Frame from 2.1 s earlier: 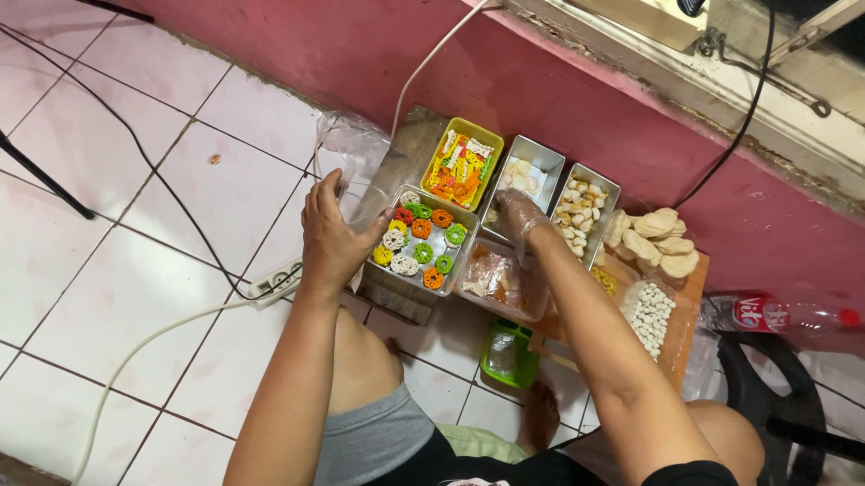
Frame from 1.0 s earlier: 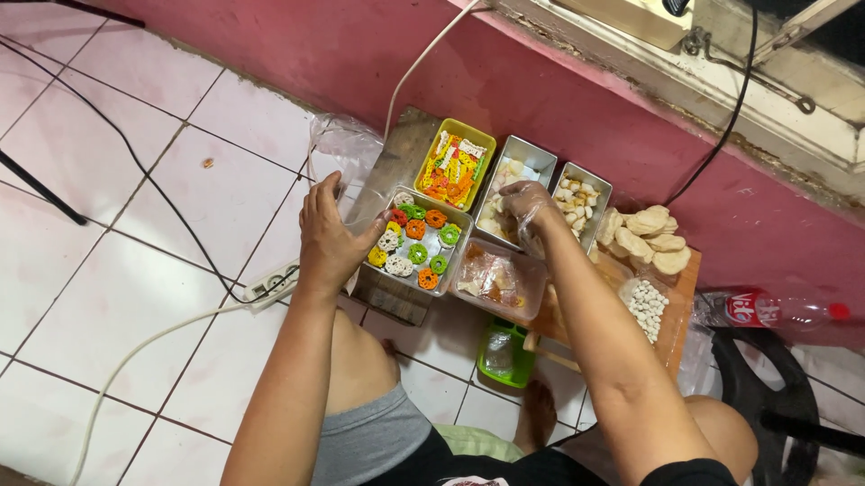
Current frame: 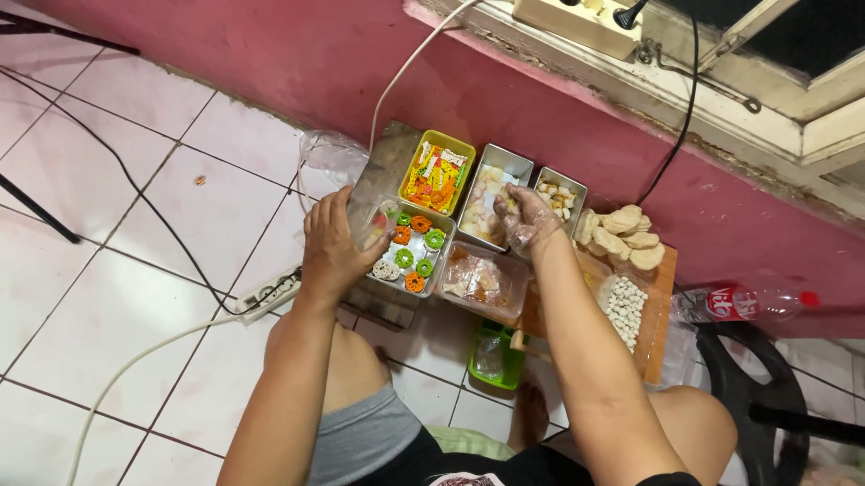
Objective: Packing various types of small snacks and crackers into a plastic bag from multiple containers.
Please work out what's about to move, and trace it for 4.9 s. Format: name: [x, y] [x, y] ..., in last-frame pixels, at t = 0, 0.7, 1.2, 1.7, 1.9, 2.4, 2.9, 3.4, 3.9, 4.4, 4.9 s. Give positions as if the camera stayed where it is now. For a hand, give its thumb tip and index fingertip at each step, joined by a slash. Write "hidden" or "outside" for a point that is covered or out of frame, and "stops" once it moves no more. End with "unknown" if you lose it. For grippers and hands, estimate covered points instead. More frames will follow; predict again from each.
clear plastic bag: [374, 224] [410, 249] [438, 263] [447, 276] [444, 276] [443, 277] [443, 276] [446, 278] stops
handful of pale crackers: [508, 207] [451, 215] [460, 242] [466, 259] [464, 258] [462, 251] [462, 258] [459, 263] [456, 267] stops
left hand: [394, 235]/[352, 188] [431, 264]/[396, 209] [456, 283]/[426, 226] [460, 300]/[434, 241] [459, 299]/[432, 242] [461, 298]/[432, 243] [466, 301]/[432, 243] [464, 301]/[434, 243] [463, 302]/[433, 243] [461, 300]/[436, 244] [464, 303]/[441, 246]
right hand: [502, 185]/[505, 192] [439, 216]/[442, 206] [448, 246]/[449, 231] [458, 264]/[456, 253] [458, 263]/[456, 251] [457, 249]/[460, 240] [461, 258]/[454, 251] [463, 262]/[451, 254] [461, 265]/[451, 247] [459, 262]/[450, 247] [459, 271]/[454, 250]

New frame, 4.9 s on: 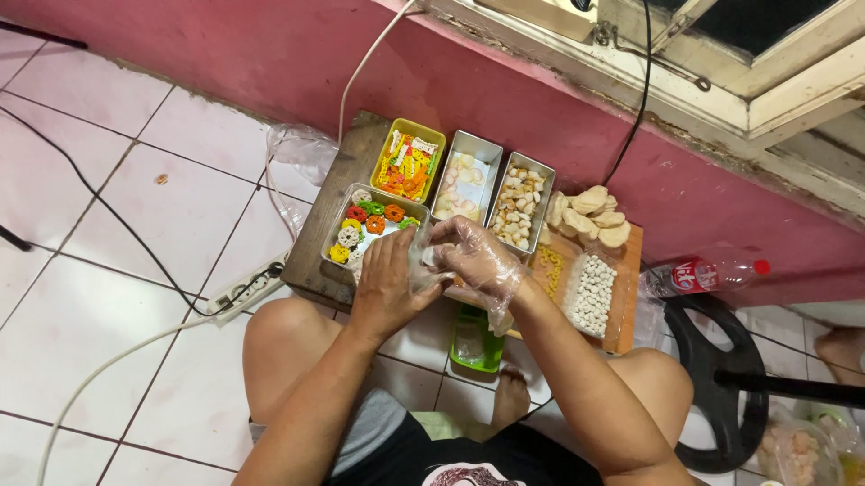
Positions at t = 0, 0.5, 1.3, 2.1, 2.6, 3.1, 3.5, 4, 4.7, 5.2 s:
clear plastic bag: [423, 265] [424, 264] [424, 266] [402, 225] [402, 217] [398, 216] [394, 216] [394, 217] [399, 218] [408, 226]
handful of pale crackers: hidden hidden hidden hidden hidden hidden [451, 191] [467, 174] [475, 189] [433, 207]
left hand: [440, 285]/[414, 229] [442, 284]/[415, 227] [440, 286]/[415, 229] [426, 249]/[384, 200] [427, 237]/[386, 190] [423, 237]/[382, 190] [420, 232]/[379, 187] [419, 230]/[380, 185] [424, 234]/[386, 186] [431, 250]/[401, 195]
right hand: [434, 253]/[428, 233] [438, 251]/[434, 231] [448, 263]/[425, 243] [450, 215]/[455, 198] [447, 214]/[447, 199] [446, 209]/[446, 187] [448, 208]/[446, 202] [460, 175]/[463, 171] [470, 170]/[468, 168] [421, 208]/[422, 211]

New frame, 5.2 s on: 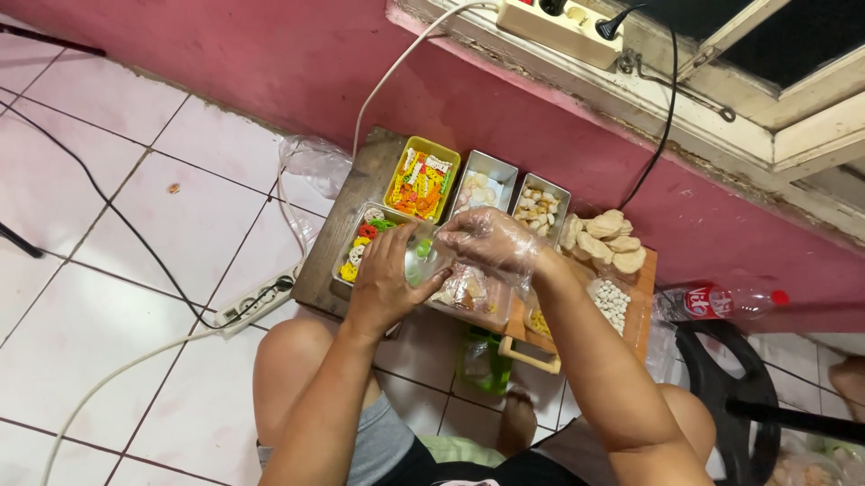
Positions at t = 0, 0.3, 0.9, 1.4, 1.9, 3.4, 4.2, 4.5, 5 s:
handful of pale crackers: hidden hidden hidden hidden hidden hidden hidden [459, 211] [478, 205]
left hand: [445, 281]/[416, 225] [444, 281]/[418, 228] [446, 281]/[419, 230] [445, 283]/[418, 232] [445, 280]/[418, 230] [428, 243]/[383, 201] [432, 245]/[390, 203] [430, 246]/[389, 203] [434, 254]/[399, 204]
right hand: [437, 240]/[438, 242] [439, 236]/[437, 235] [442, 254]/[439, 240] [455, 247]/[437, 226] [458, 249]/[440, 225] [467, 238]/[462, 230] [456, 232]/[457, 225] [455, 219]/[462, 221] [484, 205]/[486, 200]

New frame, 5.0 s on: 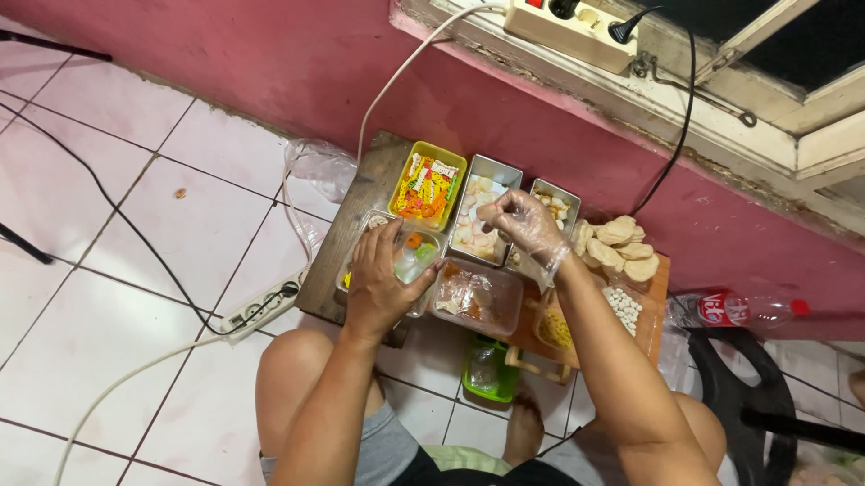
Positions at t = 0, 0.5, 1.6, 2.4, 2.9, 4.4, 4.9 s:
clear plastic bag: hidden hidden [313, 262] [384, 297] [406, 258] [390, 169] [376, 177]
handful of pale crackers: [484, 219] [445, 267] hidden hidden hidden hidden hidden
left hand: [438, 271]/[401, 220] [446, 289]/[415, 237] [273, 242]/[238, 216] [412, 272]/[332, 204] [466, 243]/[386, 169] [429, 183]/[390, 127] [405, 188]/[368, 131]
right hand: [489, 218]/[492, 213] [452, 263]/[446, 259] [690, 280]/[683, 264] [734, 341]/[733, 340] [685, 326]/[679, 308] [426, 190]/[430, 199] [414, 218]/[422, 197]

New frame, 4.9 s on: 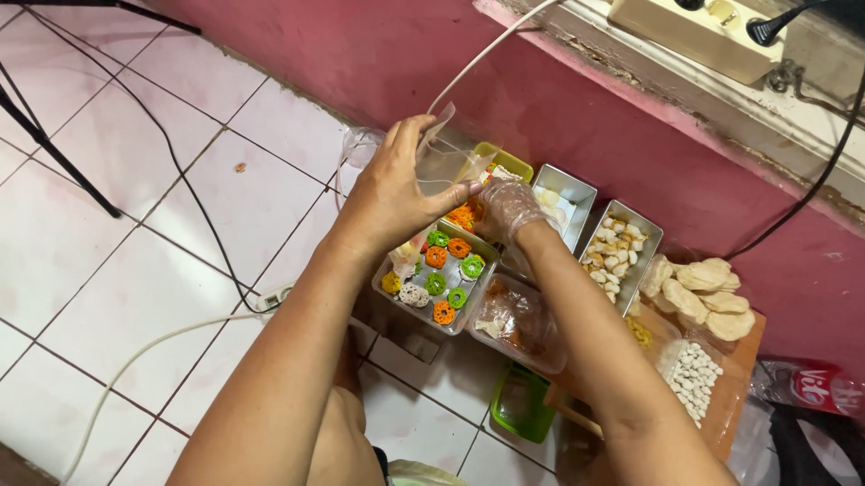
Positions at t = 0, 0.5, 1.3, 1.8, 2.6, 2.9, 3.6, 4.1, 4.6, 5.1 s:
clear plastic bag: [435, 175] [420, 181] [408, 186] [390, 189] [404, 183] [370, 189] [361, 183] [367, 190] stops
left hand: [467, 193]/[435, 121] [458, 193]/[419, 124] [444, 173]/[396, 120] [423, 141]/[362, 126] [352, 105]/[397, 88] [285, 89]/[387, 84] [291, 88]/[366, 74] [305, 94]/[378, 84] [288, 91]/[374, 89] [301, 96]/[374, 88]
right hand: [468, 225]/[481, 204] [474, 210]/[477, 203] [485, 230]/[485, 218] [476, 209]/[483, 208] [487, 194]/[483, 187] [492, 185]/[491, 182] [508, 184]/[499, 190] [468, 218]/[474, 218] [479, 216]/[473, 213] [489, 193]/[487, 181]

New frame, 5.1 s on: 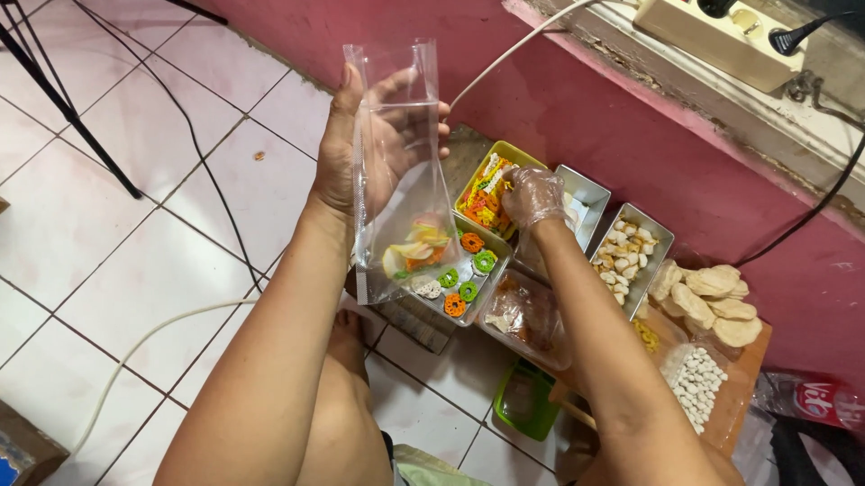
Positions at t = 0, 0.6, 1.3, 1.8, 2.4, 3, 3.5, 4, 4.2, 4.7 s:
clear plastic bag: [401, 173] [400, 177] [413, 184] [454, 201] [487, 195] [556, 197] [532, 171] [558, 193] [556, 187] [529, 185]
red snack piece: hidden hidden [500, 181] [571, 85] [462, 280] hidden hidden hidden hidden hidden
left hand: [350, 78]/[412, 77] [354, 78]/[417, 79] [394, 95]/[432, 91] [469, 145]/[472, 123] [519, 171]/[506, 111] [593, 263]/[567, 117] [572, 193]/[508, 94] [593, 219]/[544, 114] [590, 208]/[539, 117] [566, 208]/[512, 116]
right hand: [505, 191]/[504, 179] [485, 206]/[477, 200] [498, 180]/[495, 175] [581, 83]/[588, 68] [550, 181]/[541, 129] [617, 211]/[623, 199] [671, 232]/[669, 205] [637, 274]/[639, 266] [626, 292]/[631, 268] [637, 250]/[624, 245]

